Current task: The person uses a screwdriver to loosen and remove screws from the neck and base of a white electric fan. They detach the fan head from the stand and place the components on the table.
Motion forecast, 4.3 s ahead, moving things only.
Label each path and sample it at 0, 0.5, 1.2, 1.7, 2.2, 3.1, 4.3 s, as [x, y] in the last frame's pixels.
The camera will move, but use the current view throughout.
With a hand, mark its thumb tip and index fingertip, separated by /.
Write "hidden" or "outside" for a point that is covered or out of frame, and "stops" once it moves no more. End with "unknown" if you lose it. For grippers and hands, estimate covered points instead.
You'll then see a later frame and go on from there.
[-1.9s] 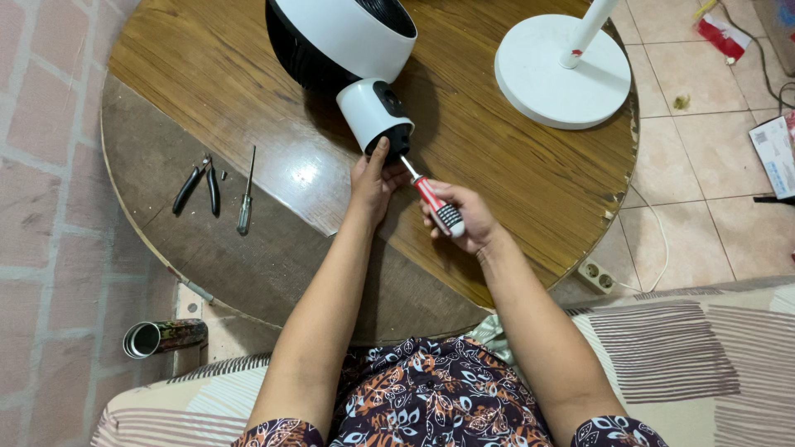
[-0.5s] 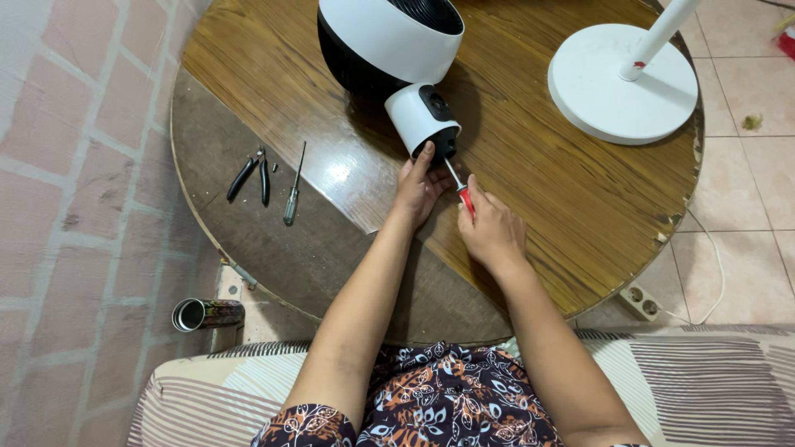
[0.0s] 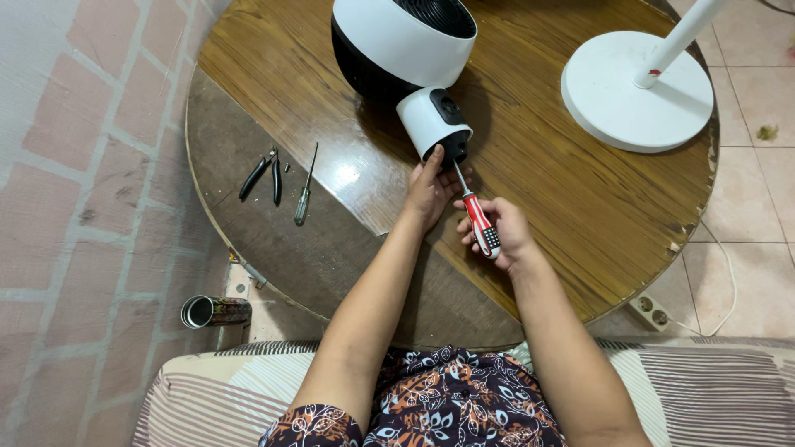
screwdriver with red and white striped handle: [476, 212] [471, 198] [475, 198] [473, 197] [474, 210] [473, 205] [470, 202]
right hand: [486, 202]/[457, 203] [465, 204]/[471, 186] [468, 210]/[477, 184] [476, 204]/[466, 192] [486, 203]/[459, 208] [481, 204]/[468, 199] [474, 210]/[472, 203]

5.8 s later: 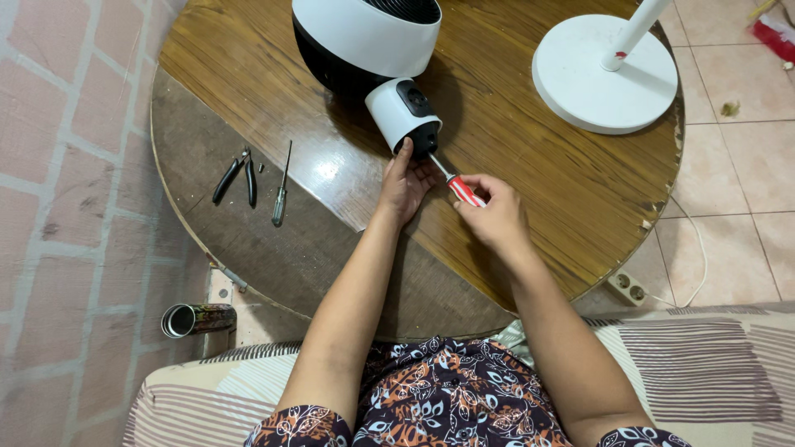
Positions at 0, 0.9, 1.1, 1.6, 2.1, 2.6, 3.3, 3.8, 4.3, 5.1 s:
right hand: [462, 206]/[467, 187] [447, 203]/[458, 183] [464, 194]/[447, 190] [451, 207]/[461, 184] [455, 208]/[462, 178] [456, 204]/[455, 186] [453, 209]/[458, 183] [462, 201]/[449, 192] [453, 205]/[456, 189] [465, 199]/[449, 191]

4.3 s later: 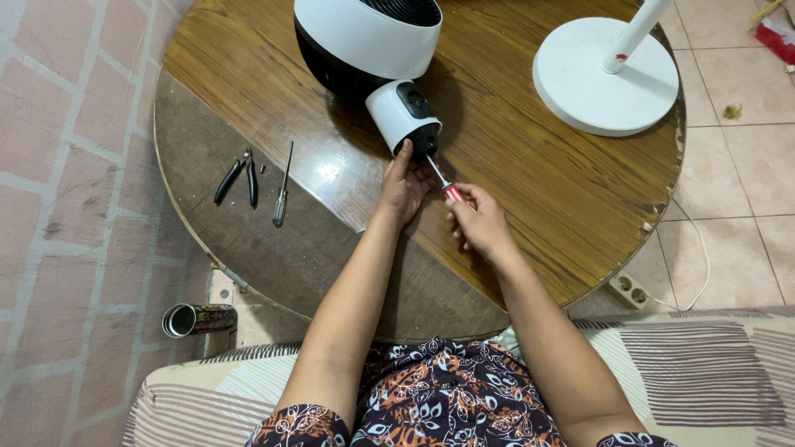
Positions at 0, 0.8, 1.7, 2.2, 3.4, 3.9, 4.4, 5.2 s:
right hand: [453, 206]/[455, 190] [464, 199]/[449, 192] [456, 211]/[464, 188] [458, 200]/[453, 198] [467, 197]/[453, 197] [461, 201]/[457, 194] [457, 210]/[466, 188] [468, 198]/[462, 194]

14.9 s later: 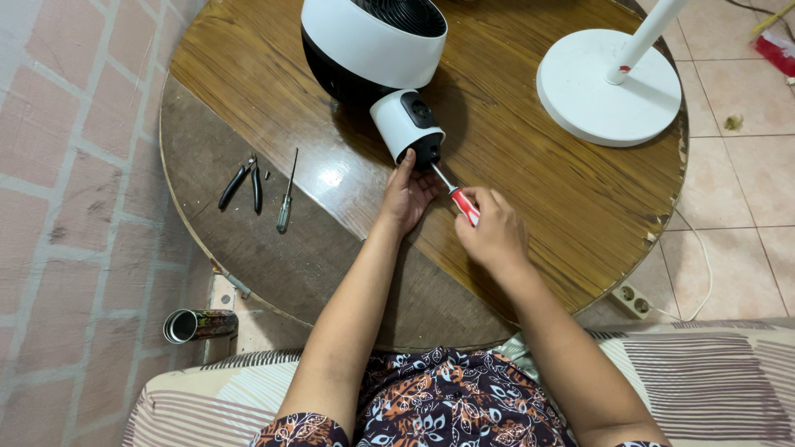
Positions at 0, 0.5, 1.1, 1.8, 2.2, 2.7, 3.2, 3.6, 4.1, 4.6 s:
right hand: [463, 215]/[467, 194] [461, 205]/[454, 203] [466, 203]/[453, 206] [456, 208]/[447, 200] [452, 208]/[463, 184] [457, 221]/[460, 187] [455, 214]/[459, 192] [453, 204]/[452, 209] [462, 211]/[471, 195] [470, 220]/[473, 204]

